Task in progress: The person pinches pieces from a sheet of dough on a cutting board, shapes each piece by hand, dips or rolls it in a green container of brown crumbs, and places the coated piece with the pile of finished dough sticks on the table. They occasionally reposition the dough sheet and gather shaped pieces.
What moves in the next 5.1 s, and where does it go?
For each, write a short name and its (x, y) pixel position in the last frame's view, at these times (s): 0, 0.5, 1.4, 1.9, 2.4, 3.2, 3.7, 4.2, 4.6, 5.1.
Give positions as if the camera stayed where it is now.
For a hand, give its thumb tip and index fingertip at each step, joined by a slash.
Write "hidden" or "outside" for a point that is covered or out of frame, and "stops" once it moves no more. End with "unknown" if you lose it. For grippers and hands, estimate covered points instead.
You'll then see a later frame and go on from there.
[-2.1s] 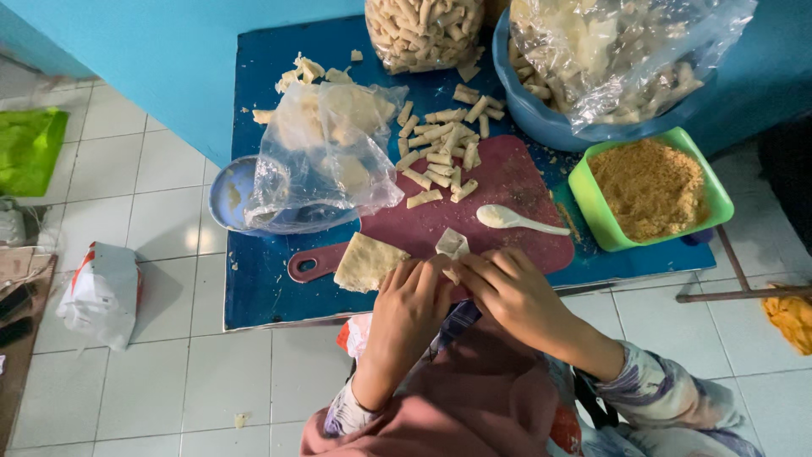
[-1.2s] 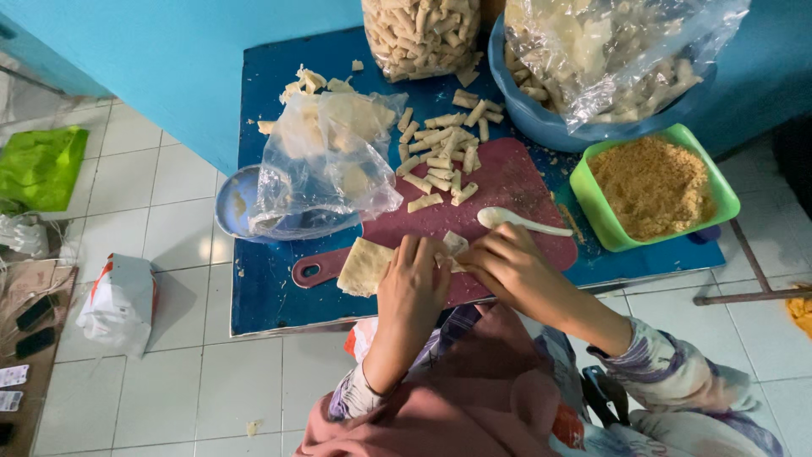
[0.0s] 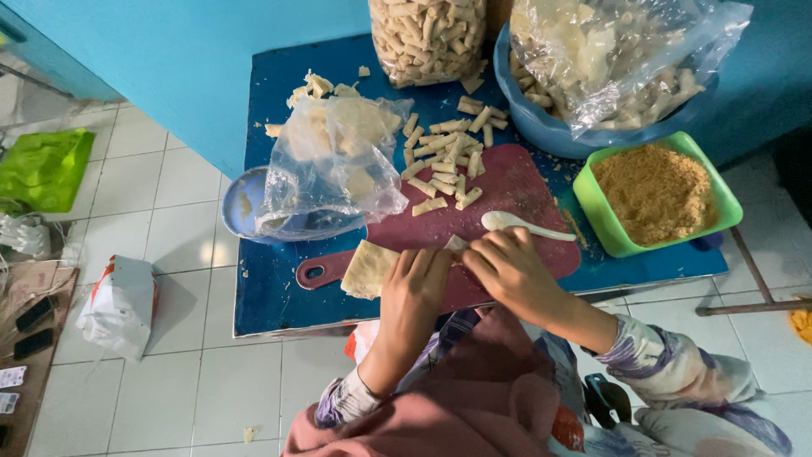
white plastic spoon: (518, 225) (518, 225) (518, 225) (518, 225) (517, 224) (482, 219) (511, 235) (497, 234) stops
small dough wrapper: (455, 248) (455, 244) (491, 184) (515, 145) stops
small dough wrapper: hidden hidden hidden (339, 257) (441, 241) (456, 256) (457, 255) (462, 256) stops
left hand: (450, 269)/(450, 255) (442, 265)/(448, 236) (404, 274)/(398, 270) (317, 253)/(314, 251) (461, 245)/(451, 247) (449, 289)/(443, 266) (457, 281)/(455, 269) (459, 293)/(462, 274) (424, 271)/(416, 265) (435, 282)/(419, 272)
right hand: (476, 269)/(467, 250) (474, 258)/(464, 238) (462, 185)/(446, 152) (434, 281)/(407, 259) (528, 230)/(518, 207) (500, 234)/(483, 217) (548, 264)/(547, 251) (623, 212)/(618, 191) (633, 198)/(631, 190) (487, 251)/(490, 247)

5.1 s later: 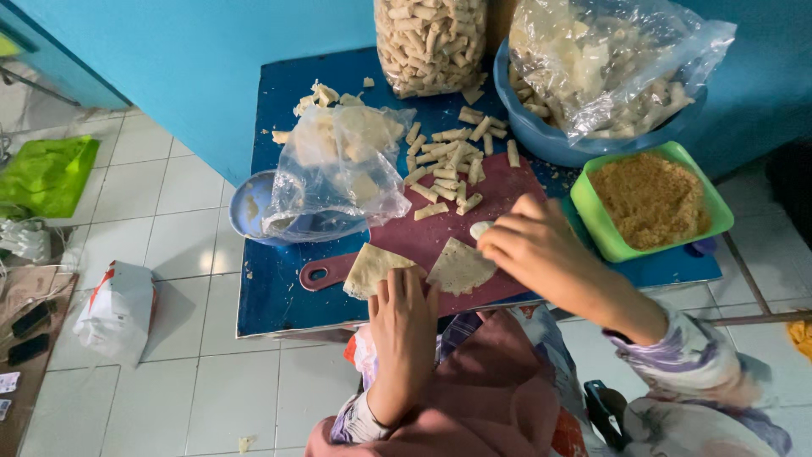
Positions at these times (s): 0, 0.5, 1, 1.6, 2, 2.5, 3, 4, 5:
small dough wrapper: (459, 267) (454, 266) (464, 266) (462, 261) (458, 258) (456, 253) (457, 254) (458, 250) hidden
left hand: (435, 286)/(419, 276) (439, 283)/(428, 278) (447, 277)/(436, 274) (458, 279)/(456, 269) (460, 289)/(446, 274) (452, 269)/(445, 269) (444, 290)/(455, 269) (446, 280)/(447, 252) (408, 283)/(398, 269)
right hand: (487, 256)/(489, 252) (470, 277)/(467, 266) (490, 264)/(497, 254) (475, 272)/(478, 253) (481, 288)/(459, 275) (469, 276)/(461, 267) (472, 287)/(467, 268) (479, 284)/(465, 255) (464, 193)/(456, 159)

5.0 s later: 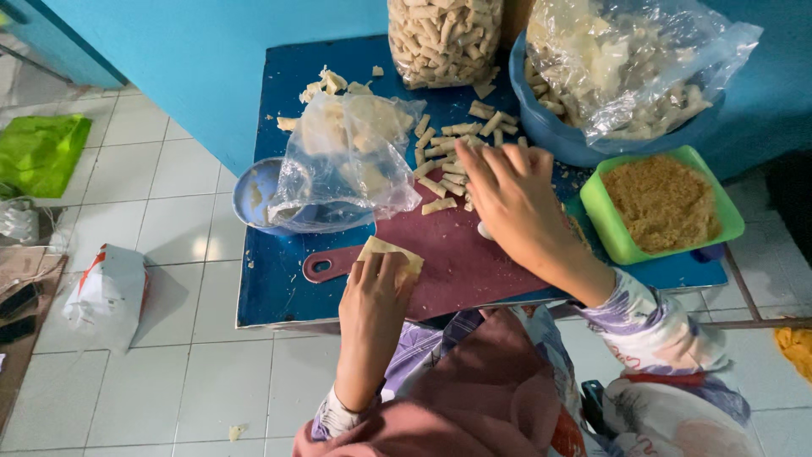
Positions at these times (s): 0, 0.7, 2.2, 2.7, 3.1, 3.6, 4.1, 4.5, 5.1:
white plastic spoon: (485, 231) (485, 231) (485, 231) (504, 230) (471, 234) (523, 217) (517, 227) stops
stack of dough sheets: (392, 256) (385, 257) (374, 260) stops
left hand: (410, 278)/(400, 264) (391, 261)/(393, 254) (362, 272)/(352, 259) (459, 289)/(463, 267) (457, 294)/(463, 269) (460, 293)/(465, 267) (459, 292)/(467, 266) (460, 290)/(467, 265) (432, 278)/(416, 274)
right hand: (470, 189)/(465, 154) (442, 275)/(408, 259) (450, 254)/(436, 230) (520, 244)/(496, 228) (480, 241)/(457, 229) (531, 229)/(527, 223) (637, 216)/(631, 198) (633, 225)/(635, 219) (494, 248)/(498, 245)

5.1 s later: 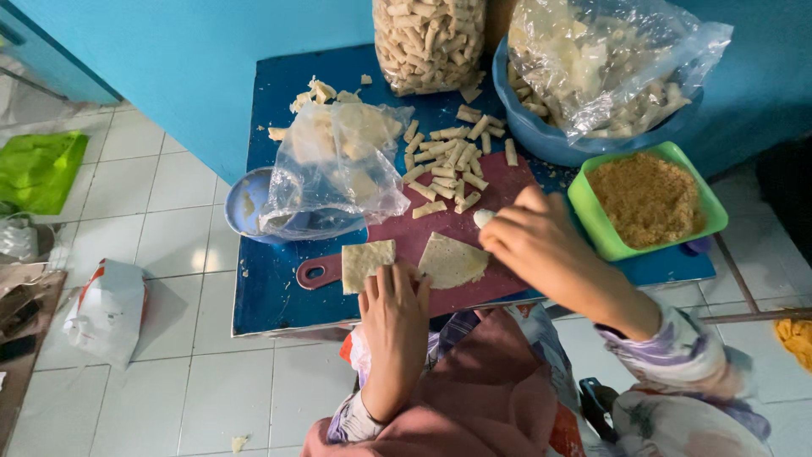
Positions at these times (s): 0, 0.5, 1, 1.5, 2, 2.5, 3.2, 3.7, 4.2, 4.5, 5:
small dough wrapper: (452, 261) (443, 259) (455, 259) (455, 258) (444, 252) (445, 256) (439, 248) (442, 248) (438, 242) (439, 242) (432, 240)
left hand: (427, 281)/(410, 277) (438, 278)/(422, 266) (443, 273)/(430, 250) (444, 278)/(444, 259) (446, 272)/(439, 262) (441, 292)/(441, 274) (442, 270)/(439, 264) (440, 278)/(438, 272) (435, 261)/(436, 246) (439, 269)/(434, 241) (424, 274)/(425, 237)
right hand: (487, 249)/(490, 246) (457, 276)/(452, 263) (476, 257)/(483, 244) (473, 260)/(476, 245) (457, 263)/(454, 250) (469, 282)/(457, 266) (456, 266)/(455, 254) (460, 276)/(451, 259) (461, 262)/(447, 240) (460, 265)/(449, 245) (451, 248)/(442, 231)

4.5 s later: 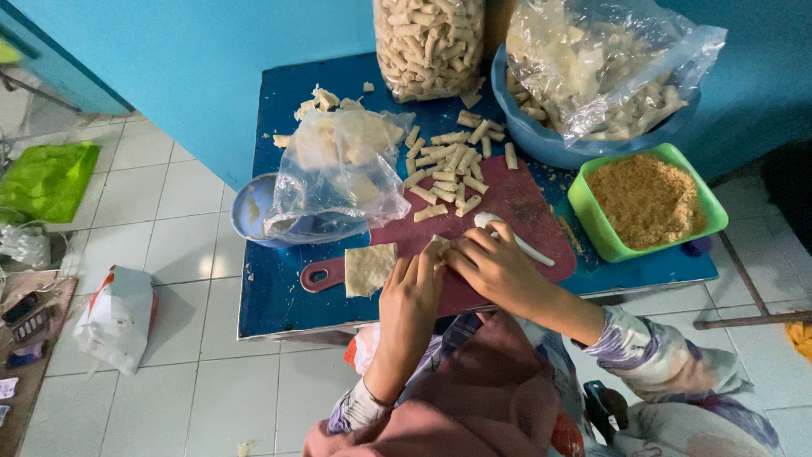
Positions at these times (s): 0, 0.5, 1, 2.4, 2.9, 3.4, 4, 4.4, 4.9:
white plastic spoon: (510, 234) (510, 234) (510, 234) (510, 234) (510, 234) (501, 232) (454, 245) (456, 233) (461, 227)
stack of dough sheets: (369, 268) (369, 268) (372, 262) (383, 265) (348, 267) (374, 269) stops
small dough wrapper: (440, 245) (434, 243) (427, 242) (506, 177) stops
left hand: (441, 272)/(435, 244) (426, 277)/(427, 240) (389, 273)/(380, 260) (388, 261)/(386, 257) (323, 253)/(322, 251) (434, 274)/(422, 246) (466, 303)/(477, 267) stops
right hand: (462, 268)/(451, 249) (452, 252)/(443, 235) (446, 256)/(432, 233) (416, 268)/(403, 255) (476, 262)/(460, 249) (516, 244)/(516, 220) (485, 260)/(458, 244) (485, 251)/(461, 230) (488, 250)/(471, 229)

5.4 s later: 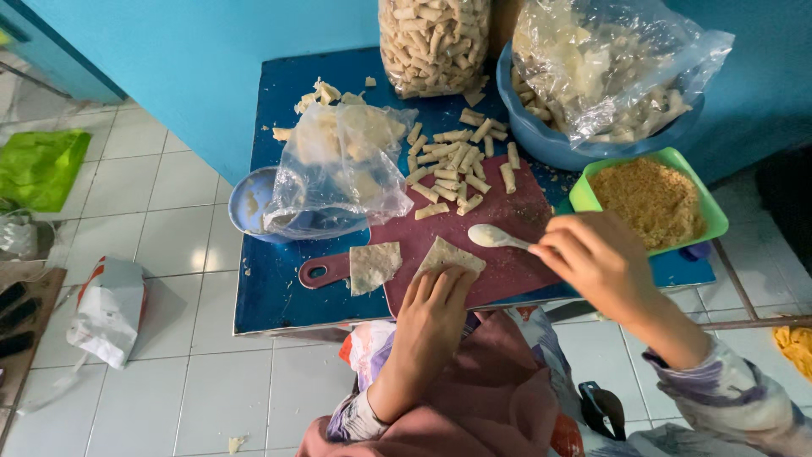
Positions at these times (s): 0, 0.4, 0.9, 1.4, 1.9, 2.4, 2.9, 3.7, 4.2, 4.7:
left hand: (462, 303)/(471, 267) (425, 280)/(418, 267) (433, 275)/(423, 271) (429, 279)/(424, 275) (433, 285)/(423, 281) (438, 286)/(437, 260) (443, 285)/(444, 266) (440, 275)/(433, 272) (436, 266)/(434, 264) (437, 272)/(433, 274)
right hand: (540, 251)/(551, 244) (650, 243)/(668, 232) (642, 220)/(643, 223) (488, 254)/(490, 253) (451, 279)/(445, 270) (474, 265)/(479, 249) (456, 272)/(459, 257) (461, 292)/(452, 267) (453, 264)/(447, 246) (462, 272)/(455, 258)

